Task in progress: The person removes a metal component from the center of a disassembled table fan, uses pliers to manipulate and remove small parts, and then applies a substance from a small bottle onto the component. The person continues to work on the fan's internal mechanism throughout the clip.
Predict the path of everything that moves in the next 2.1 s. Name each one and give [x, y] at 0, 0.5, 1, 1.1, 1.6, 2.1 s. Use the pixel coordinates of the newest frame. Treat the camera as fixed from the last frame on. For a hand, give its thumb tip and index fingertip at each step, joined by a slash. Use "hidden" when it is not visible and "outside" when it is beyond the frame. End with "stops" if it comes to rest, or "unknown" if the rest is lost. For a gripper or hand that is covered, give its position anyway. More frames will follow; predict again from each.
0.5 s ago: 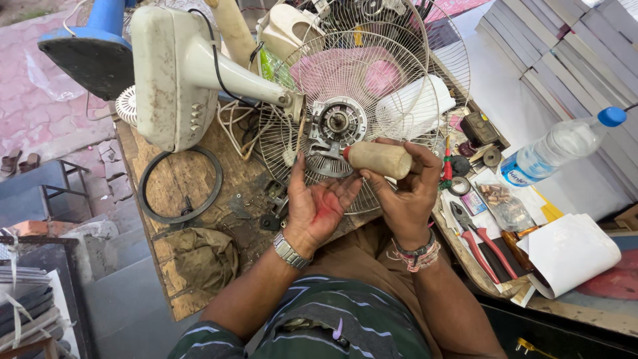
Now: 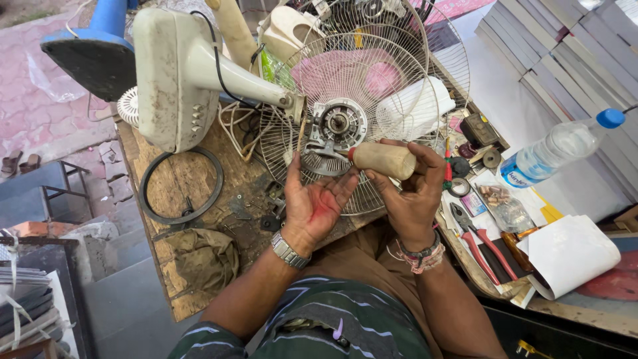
small beige oil bottle with red cap: [383, 160] [381, 155] [377, 155] [379, 155] [378, 152] [418, 177]
round metal motor end cover: [325, 160] [325, 158] [326, 158] [327, 158] [326, 157] [303, 162]
left hand: [292, 153]/[346, 168] [292, 152]/[346, 165] [294, 153]/[347, 166] [294, 152]/[347, 165] [294, 152]/[345, 161] [272, 156]/[320, 162]
right hand: [369, 173]/[411, 143] [368, 169]/[411, 138] [365, 168]/[406, 138] [368, 168]/[409, 138] [368, 166]/[408, 137] [432, 184]/[439, 180]

